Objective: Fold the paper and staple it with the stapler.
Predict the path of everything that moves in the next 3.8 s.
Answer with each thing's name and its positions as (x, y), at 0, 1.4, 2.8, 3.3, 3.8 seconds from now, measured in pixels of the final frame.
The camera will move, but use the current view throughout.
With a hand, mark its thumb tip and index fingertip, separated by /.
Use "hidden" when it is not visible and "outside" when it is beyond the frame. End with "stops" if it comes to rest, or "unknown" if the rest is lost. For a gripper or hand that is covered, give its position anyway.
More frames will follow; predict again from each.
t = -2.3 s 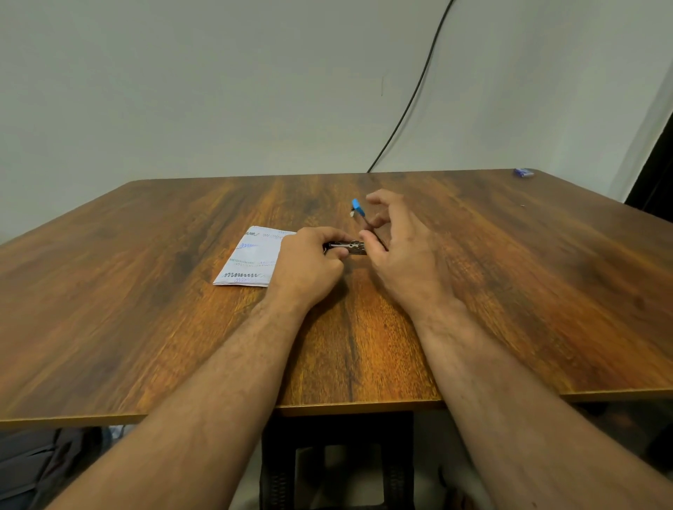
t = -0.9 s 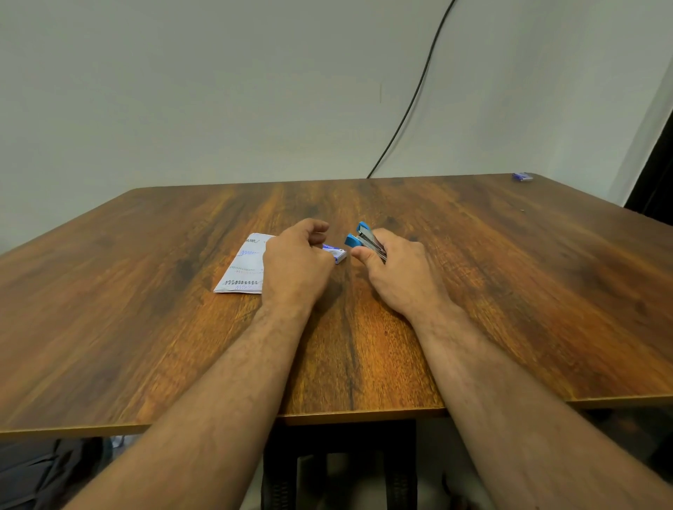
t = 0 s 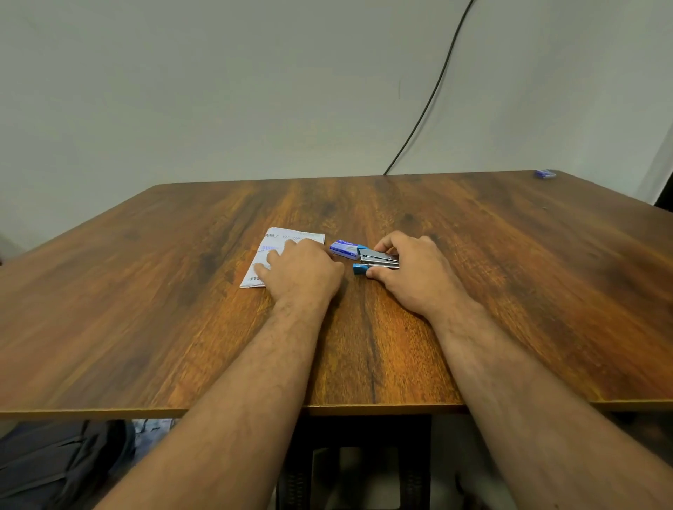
white paper with scribbles: (277, 249) (335, 194) (368, 241) (372, 236) (375, 256)
left hand: (328, 264)/(324, 254) (302, 221)/(290, 188) (364, 245)/(364, 234) (357, 247)/(361, 225) (356, 253)/(363, 239)
right hand: (366, 268)/(374, 250) (387, 219)/(392, 208) (382, 243)/(376, 241) (391, 242)/(388, 217) (388, 236)/(386, 245)

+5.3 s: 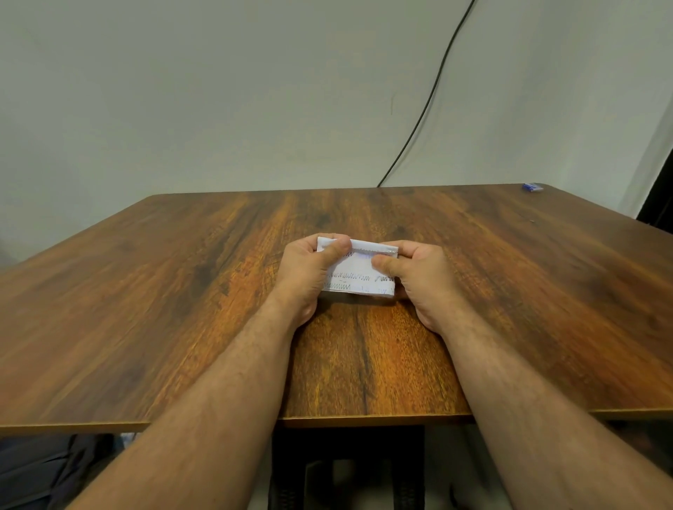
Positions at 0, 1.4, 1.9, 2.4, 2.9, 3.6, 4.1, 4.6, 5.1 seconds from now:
blue and silver stapler: (364, 280) (364, 280) (364, 280) (364, 280) (368, 276) (375, 256) (369, 260) (352, 262) (357, 263)
white paper with scribbles: (357, 267) (359, 255) (359, 245) (362, 241) (345, 221) (357, 222) (357, 223) (351, 222) (360, 222)
left hand: (348, 244)/(350, 244) (347, 255)/(351, 239) (341, 264)/(324, 228) (337, 255)/(348, 232) (332, 245)/(326, 220) (344, 247)/(340, 224) (343, 249)/(341, 224) (334, 249)/(333, 222) (342, 257)/(344, 223)
right hand: (372, 261)/(368, 249) (375, 254)/(370, 253) (381, 258)/(383, 238) (388, 249)/(397, 224) (366, 278)/(363, 264) (362, 266)/(372, 255) (357, 237)/(370, 246) (346, 236)/(338, 256) (354, 233)/(343, 254)

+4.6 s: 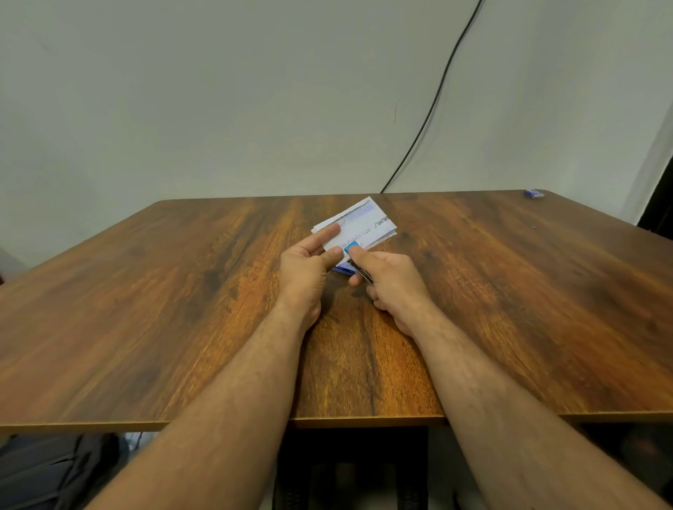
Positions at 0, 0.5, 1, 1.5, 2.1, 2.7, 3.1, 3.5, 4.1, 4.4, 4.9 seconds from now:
blue and silver stapler: (361, 268) (366, 269) (371, 271) (371, 273) (371, 275) (381, 266) (372, 272) (376, 272) (375, 274) (370, 273) (369, 275)
white paper with scribbles: (356, 228) (366, 228) (374, 228) (375, 230) (375, 232) (360, 228) (355, 232) (356, 233) (362, 231) (359, 231) (357, 234)
left hand: (340, 254)/(339, 228) (348, 262)/(350, 229) (352, 268)/(355, 232) (352, 264)/(357, 232) (348, 260)/(356, 235) (339, 258)/(353, 237) (349, 250)/(348, 237) (347, 256)/(356, 239) (348, 275)/(361, 238) (351, 256)/(358, 238) (346, 266)/(362, 234)
right hand: (352, 243)/(345, 262) (360, 239)/(350, 260) (355, 249)/(355, 265) (357, 244)/(353, 269) (356, 245)/(351, 272) (373, 232)/(364, 257) (364, 242)/(355, 261) (366, 237)/(360, 261) (363, 239)/(358, 268) (360, 243)/(355, 269) (357, 246)/(354, 274)

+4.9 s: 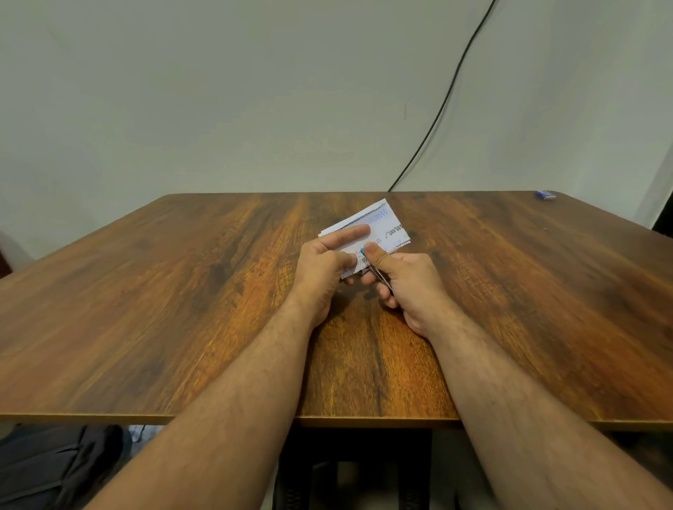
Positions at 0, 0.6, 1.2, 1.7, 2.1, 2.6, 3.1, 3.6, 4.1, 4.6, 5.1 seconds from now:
blue and silver stapler: (379, 273) (389, 267) (404, 249) (413, 248) (400, 257) (384, 270) (378, 269) (382, 266) (380, 264) (386, 266) (385, 271)
white paper with scribbles: (366, 231) (361, 234) (357, 242) (363, 233) (343, 226) (343, 224) (340, 222) (340, 224) (345, 226) (345, 223) (354, 224)
left hand: (354, 264)/(371, 232) (355, 261)/(366, 235) (351, 250)/(325, 216) (368, 243)/(368, 241) (356, 238)/(355, 233) (360, 245)/(353, 232) (357, 243)/(350, 231) (357, 243)/(349, 227) (361, 246)/(356, 230) (360, 239)/(353, 226) (365, 242)/(362, 236)
right hand: (366, 243)/(362, 272) (378, 232)/(371, 260) (376, 251)/(383, 246) (383, 247)/(389, 244) (386, 234)/(380, 248) (378, 240)/(362, 251) (377, 241)/(361, 252) (370, 250)/(379, 250) (376, 235)/(382, 238) (381, 229)/(369, 242) (382, 239)/(367, 246)

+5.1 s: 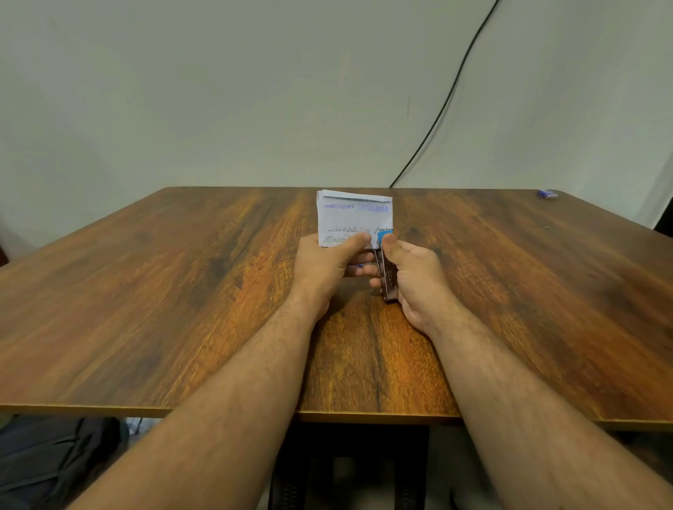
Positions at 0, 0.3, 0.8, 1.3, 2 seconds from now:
blue and silver stapler: (386, 267) (390, 269) (389, 269) (416, 264) (405, 270)
white paper with scribbles: (355, 219) (356, 220) (354, 220) (365, 221) (342, 250)
left hand: (366, 237)/(363, 231) (366, 238)/(364, 231) (364, 237)/(360, 229) (339, 220)/(338, 218) (349, 263)/(337, 245)
right hand: (383, 234)/(367, 241) (385, 236)/(374, 239) (383, 234)/(370, 244) (389, 248)/(398, 237) (390, 243)/(387, 249)

